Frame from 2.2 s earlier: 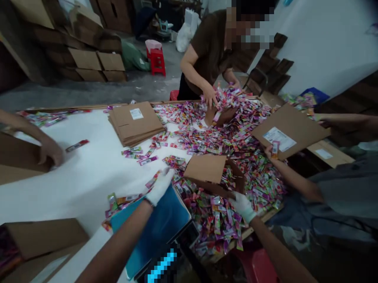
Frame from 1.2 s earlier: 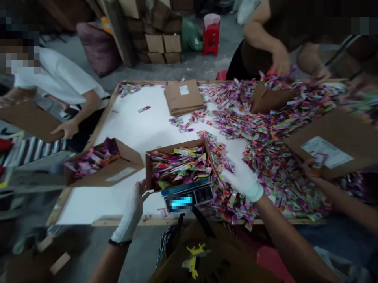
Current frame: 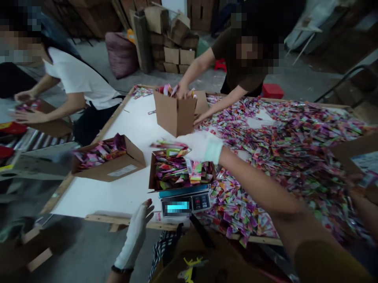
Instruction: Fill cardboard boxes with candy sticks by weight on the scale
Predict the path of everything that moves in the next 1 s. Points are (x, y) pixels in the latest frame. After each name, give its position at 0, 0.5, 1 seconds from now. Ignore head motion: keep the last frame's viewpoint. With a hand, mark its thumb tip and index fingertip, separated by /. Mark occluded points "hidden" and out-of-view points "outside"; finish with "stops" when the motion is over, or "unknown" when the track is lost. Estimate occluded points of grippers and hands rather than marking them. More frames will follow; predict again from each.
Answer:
handful of candy sticks: (171, 146) (192, 135) (254, 149)
left hand: (146, 203)/(149, 200) (141, 208)/(145, 207) (132, 202)/(135, 196)
right hand: (183, 155)/(177, 149) (195, 148)/(196, 131) (247, 156)/(251, 151)

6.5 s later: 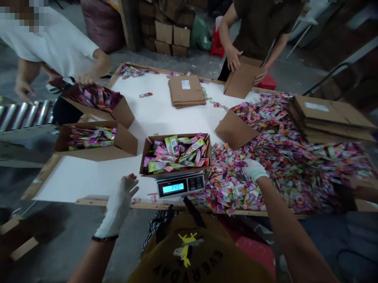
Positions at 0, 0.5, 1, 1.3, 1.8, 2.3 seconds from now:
handful of candy sticks: (242, 170) (171, 152) hidden hidden hidden hidden
left hand: (124, 178)/(132, 177) (124, 183)/(131, 180) (121, 187)/(126, 185) (128, 174)/(133, 173) (135, 147)/(137, 145) (153, 149)/(157, 149)
right hand: (242, 166)/(240, 165) (186, 154)/(178, 145) unknown

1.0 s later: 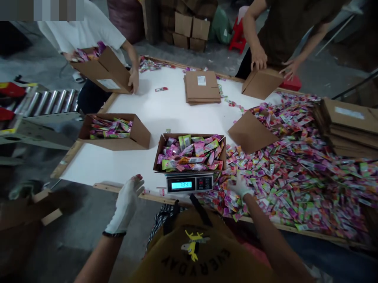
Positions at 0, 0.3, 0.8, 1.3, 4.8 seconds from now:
open cardboard box of candy: (190, 154) (190, 154) (190, 154) (189, 153) (112, 122)
open cardboard box of candy: (251, 132) (251, 132) (251, 132) (251, 132) (185, 147)
left hand: (134, 178)/(139, 176) (142, 167)/(146, 166) (151, 142)/(152, 139) (169, 146)/(171, 145) unknown

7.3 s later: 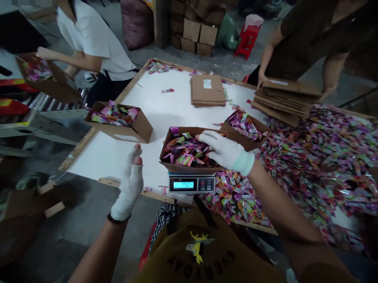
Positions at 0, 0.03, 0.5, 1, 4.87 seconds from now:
left hand: (138, 159)/(138, 146) (137, 161)/(137, 148) (137, 163)/(140, 154) (144, 146)/(148, 139) unknown
right hand: (210, 153)/(196, 137) (207, 155)/(192, 139) (208, 145)/(203, 150) unknown

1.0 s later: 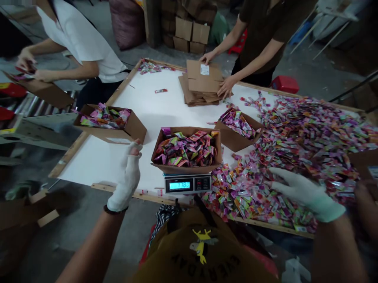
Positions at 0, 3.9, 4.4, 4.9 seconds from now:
open cardboard box of candy: hidden (268, 174) (193, 148) (200, 150)

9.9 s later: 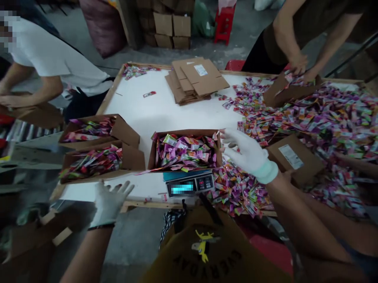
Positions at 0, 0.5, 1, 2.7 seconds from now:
open cardboard box of candy: (102, 163) (100, 144) (99, 129) (101, 135)
right hand: (220, 148)/(217, 132) (199, 162)/(185, 141) (200, 150)/(194, 150) (236, 164)/(231, 146)

